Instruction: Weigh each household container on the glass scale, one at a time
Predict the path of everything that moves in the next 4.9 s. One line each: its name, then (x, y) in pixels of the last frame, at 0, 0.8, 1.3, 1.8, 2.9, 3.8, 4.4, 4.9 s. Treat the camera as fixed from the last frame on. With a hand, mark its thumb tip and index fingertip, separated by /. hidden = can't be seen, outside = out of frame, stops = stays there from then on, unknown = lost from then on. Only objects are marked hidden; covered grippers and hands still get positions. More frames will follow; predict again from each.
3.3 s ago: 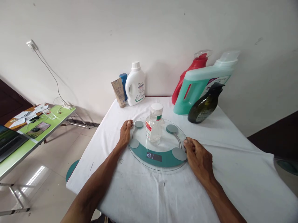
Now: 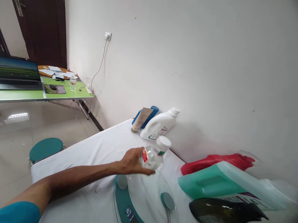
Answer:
small clear bottle with white cap: (154, 155) (142, 127) stops
dark olive pump bottle: (223, 211) (223, 211) (223, 211) (228, 209) (156, 174) (157, 177) stops
left hand: (154, 172)/(147, 159) (143, 137)/(139, 129) (181, 155)/(176, 146) outside/(224, 203) (167, 193)/(160, 172) (132, 150)/(135, 154) (133, 153)/(135, 157) (133, 154)/(135, 157)

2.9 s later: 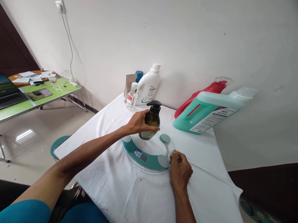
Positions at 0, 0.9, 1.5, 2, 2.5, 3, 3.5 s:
left hand: (159, 130)/(152, 119) (127, 115)/(132, 118) (130, 117)/(133, 120) stops

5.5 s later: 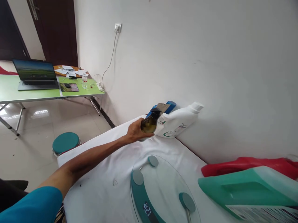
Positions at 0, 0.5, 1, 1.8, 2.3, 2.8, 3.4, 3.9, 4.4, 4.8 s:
red detergent jug: (242, 166) (242, 166) (242, 166) (242, 166) (262, 163) (221, 154) (207, 170) (194, 182) (196, 180) (196, 180)
left hand: (154, 135)/(147, 124) (151, 129)/(144, 120) (149, 130)/(144, 118) (229, 163)/(223, 154) (255, 177)/(237, 171) (236, 158)/(214, 154) (214, 173)/(179, 163) (198, 191)/(168, 176) unknown

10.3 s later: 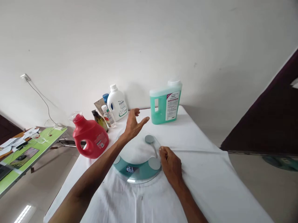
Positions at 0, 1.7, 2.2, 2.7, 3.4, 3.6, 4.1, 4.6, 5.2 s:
large translucent jug of green liquid: (166, 104) (121, 142) (125, 136) (127, 133) (126, 130) stops
left hand: (148, 117)/(139, 110) (109, 133)/(108, 140) (110, 129)/(114, 129) (110, 134)/(113, 132) (107, 145)/(114, 138) stops

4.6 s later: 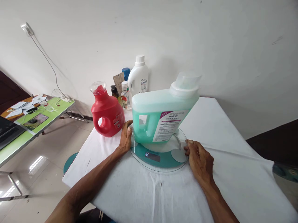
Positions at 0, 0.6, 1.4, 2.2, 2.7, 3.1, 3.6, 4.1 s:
large translucent jug of green liquid: (161, 115) (161, 115) (161, 115) (161, 115) (161, 114) (183, 90) (211, 80) (204, 82)
left hand: (129, 127)/(135, 123) (129, 127)/(135, 123) (130, 127)/(135, 122) (128, 126)/(135, 117) (153, 111)/(144, 118) (175, 78)/(159, 91) (202, 55)/(187, 74) (192, 64)/(191, 76)
right hand: (189, 140)/(184, 144) (190, 141)/(184, 144) (189, 141)/(184, 144) (189, 141)/(184, 144) (193, 140)/(186, 147) (201, 141)/(188, 145) (196, 144)/(187, 142) (193, 145)/(186, 144)

